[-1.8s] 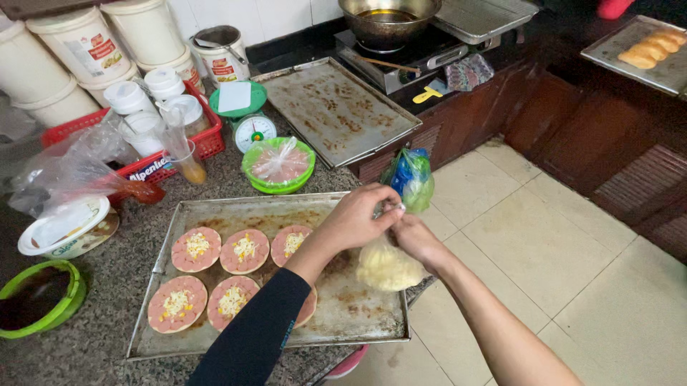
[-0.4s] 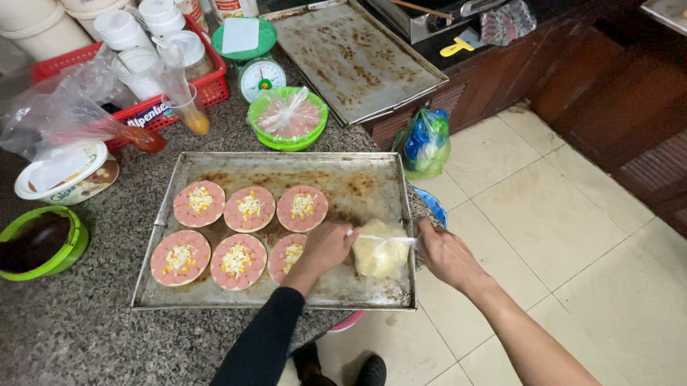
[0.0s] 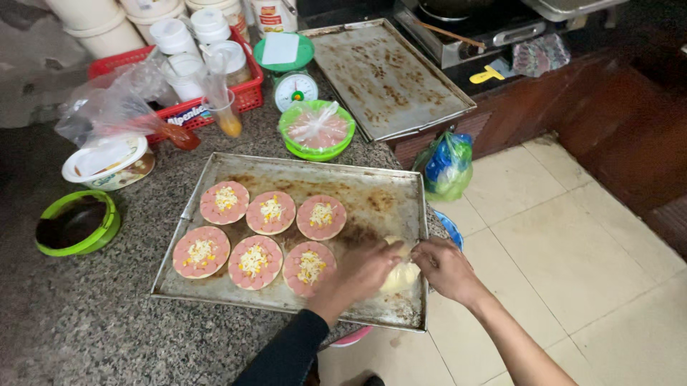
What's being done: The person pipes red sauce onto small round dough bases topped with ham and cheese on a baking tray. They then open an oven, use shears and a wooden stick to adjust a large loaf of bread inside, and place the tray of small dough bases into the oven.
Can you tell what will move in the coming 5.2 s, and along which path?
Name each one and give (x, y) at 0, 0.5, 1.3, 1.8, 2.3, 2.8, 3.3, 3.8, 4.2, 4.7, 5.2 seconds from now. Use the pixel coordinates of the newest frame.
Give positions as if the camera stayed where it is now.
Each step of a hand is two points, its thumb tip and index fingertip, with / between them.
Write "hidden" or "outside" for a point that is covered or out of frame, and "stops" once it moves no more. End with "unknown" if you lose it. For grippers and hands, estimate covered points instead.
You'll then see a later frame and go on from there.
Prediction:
clear bag of shredded cheese: (398, 270) (316, 222) (267, 130) stops
piping bag of red sauce: (156, 127) (156, 127) (156, 127) (162, 125) (169, 105) (297, 134) (398, 206) (377, 213) (366, 183) (301, 173) (281, 171)
left hand: (394, 257)/(396, 246) (305, 187)/(307, 186) (259, 131)/(257, 115) (187, 135)/(187, 139) (174, 113)/(181, 113) (307, 148)/(318, 157) (392, 226)/(397, 244) (394, 225)/(411, 248) (378, 206)/(382, 186) (312, 160)/(331, 174) (286, 152)/(296, 177)
right hand: (416, 257)/(416, 257) (363, 175)/(354, 179) (295, 148)/(290, 153) (224, 124)/(217, 130) (256, 135)/(251, 142) (308, 120)/(297, 133) (412, 155)/(404, 173) (384, 167)/(378, 172) (360, 199)/(356, 182) (333, 203)/(334, 197) (341, 209)/(342, 200)

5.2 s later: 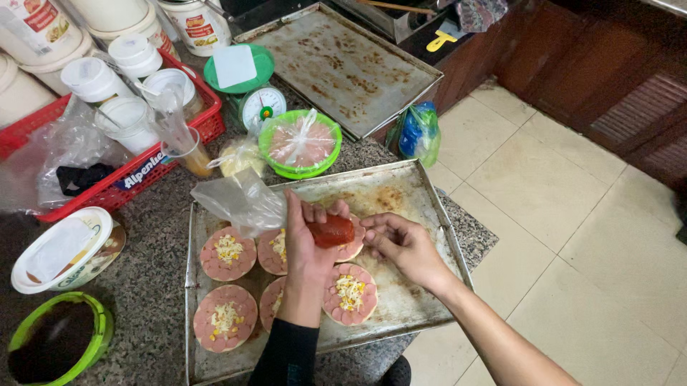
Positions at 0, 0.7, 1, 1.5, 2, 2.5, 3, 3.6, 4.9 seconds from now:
piping bag of red sauce: (301, 222) (303, 228) (299, 229) (283, 232) (276, 206) (289, 196) (306, 200) (308, 204) (267, 216)
left hand: (287, 195)/(307, 217) (292, 198)/(312, 221) (283, 202)/(312, 207) (272, 203)/(284, 226) (286, 186)/(297, 207) (302, 183)/(308, 197) (326, 204)/(329, 212) (320, 202)/(318, 203) (287, 213)/(295, 229)
right hand: (369, 237)/(362, 225) (367, 242)/(368, 234) (369, 246)/(375, 238) (361, 248)/(363, 239) (401, 234)/(393, 235) (399, 231)/(392, 233) (386, 225)/(379, 228) (379, 222)/(372, 225) (374, 227)/(367, 232)

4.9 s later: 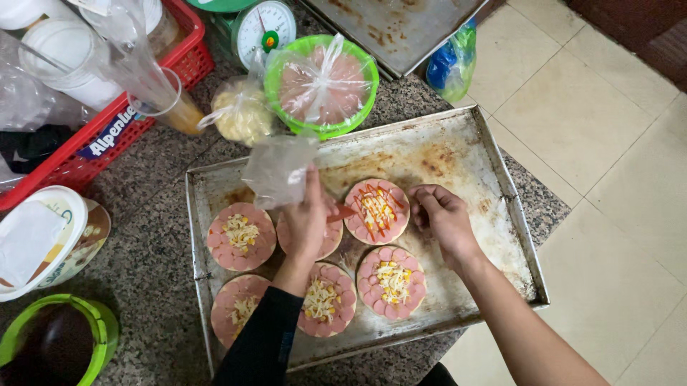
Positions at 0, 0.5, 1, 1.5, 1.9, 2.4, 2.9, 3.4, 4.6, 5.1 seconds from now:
piping bag of red sauce: (295, 188) (274, 226) (220, 221) (237, 202) (237, 188) (226, 196) (241, 219) (207, 215) (185, 205) (137, 209)
left hand: (314, 178)/(325, 197) (247, 196)/(284, 196) (211, 191)/(240, 205) (247, 176)/(268, 194) (255, 169)/(271, 188) (251, 180)/(265, 196) (248, 198)/(255, 198) (233, 206)/(250, 220) (191, 190)/(192, 182) (163, 193)/(178, 202)
right hand: (420, 192)/(411, 197) (426, 197)/(415, 201) (388, 189)/(377, 195) (366, 190)/(357, 196) (361, 190)/(353, 195) (348, 190)/(343, 200) (329, 187)/(322, 193) (316, 187)/(309, 191) (274, 183)/(269, 192) (286, 167)/(274, 178)

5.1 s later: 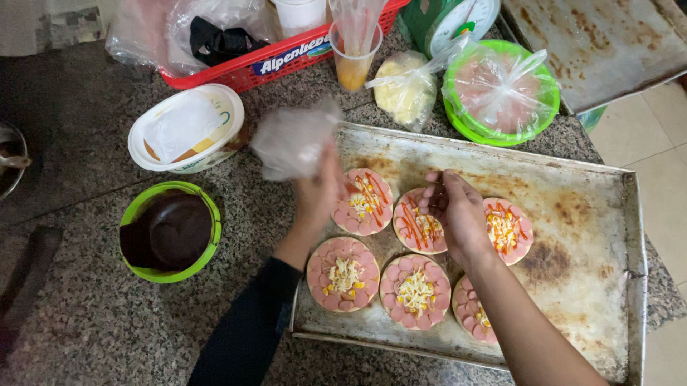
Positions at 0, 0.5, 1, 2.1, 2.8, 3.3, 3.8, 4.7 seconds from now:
piping bag of red sauce: (306, 155) (290, 153) (304, 183) (484, 264) (517, 252) (532, 295) (493, 267) (441, 273)
left hand: (335, 151)/(340, 164) (315, 145)/(323, 171) (325, 172)/(324, 174) (504, 242)/(506, 270) (544, 256)/(545, 284) (567, 285)/(552, 299) (525, 267)/(523, 290) (460, 251)/(472, 279)
right hand: (449, 174)/(429, 180) (441, 182)/(424, 190) (438, 189)/(421, 196) (671, 329)/(641, 322) (646, 337)/(622, 332) (631, 329)/(607, 323) (621, 323)/(596, 319) (591, 311)/(570, 308)

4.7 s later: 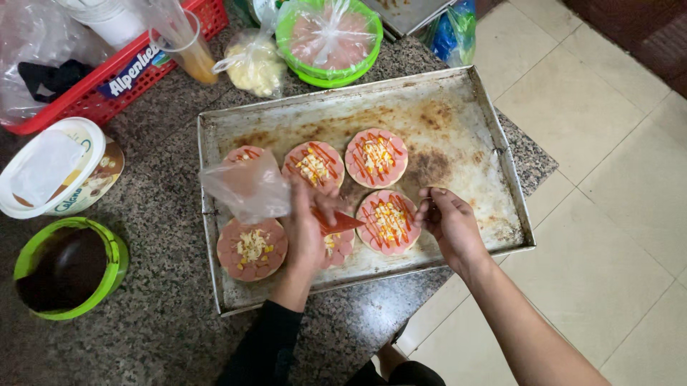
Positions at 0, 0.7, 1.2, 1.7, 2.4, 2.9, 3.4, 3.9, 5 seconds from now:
piping bag of red sauce: (288, 204) (290, 210) (262, 204) (230, 204) (229, 226) (228, 247) (163, 250) (182, 213) (161, 236)
left hand: (294, 177)/(320, 199) (307, 190)/(321, 209) (283, 187)/(301, 205) (254, 188)/(275, 208) (255, 207)/(278, 230) (223, 218)/(254, 222) (156, 227)/(204, 229) (195, 193)/(224, 207) (178, 213)/(199, 225)
right hand: (436, 190)/(422, 195) (406, 186)/(393, 192) (400, 185)/(389, 192) (386, 182)/(374, 189) (379, 185)/(367, 192) (379, 190)/(368, 200) (341, 189)/(331, 199) (328, 190)/(317, 197) (301, 190)/(290, 201)

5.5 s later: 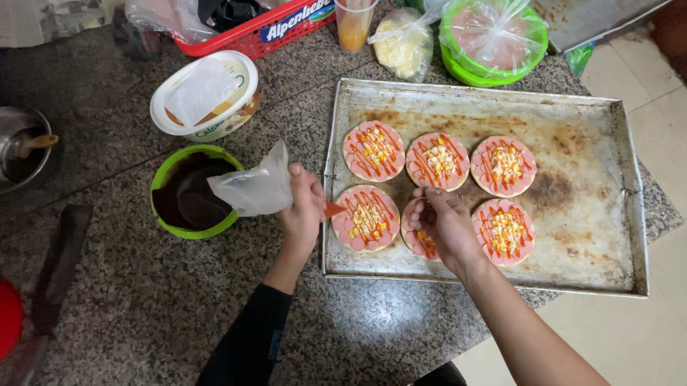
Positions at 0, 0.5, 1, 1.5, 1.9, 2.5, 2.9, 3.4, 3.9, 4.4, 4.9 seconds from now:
piping bag of red sauce: (281, 193) (291, 212) (272, 203) (529, 164) (587, 171) (400, 107) (352, 55) outside outside outside (261, 20)
clear plastic cup with yellow sauce bag: (354, 21) (354, 21) (354, 21) (354, 21) (354, 21) (354, 21) (354, 21) (354, 21) (354, 21) (353, 20) (306, 49)
left hand: (302, 178)/(320, 197) (312, 194)/(321, 208) (252, 178)/(300, 172) (478, 118)/(540, 107) (558, 119)/(634, 138) (425, 84)/(428, 110) (310, 51)/(300, 24) outside outside (348, 31)/(334, 14) (303, 56)/(297, 49)
right hand: (432, 190)/(417, 196) (424, 193)/(410, 199) (457, 188)/(441, 193) outside/(671, 168) outside (470, 129)/(460, 163) (451, 57)/(398, 97) (465, 13)/(435, 28) (392, 7)/(381, 6) (396, 19)/(378, 24) (432, 26)/(409, 30)

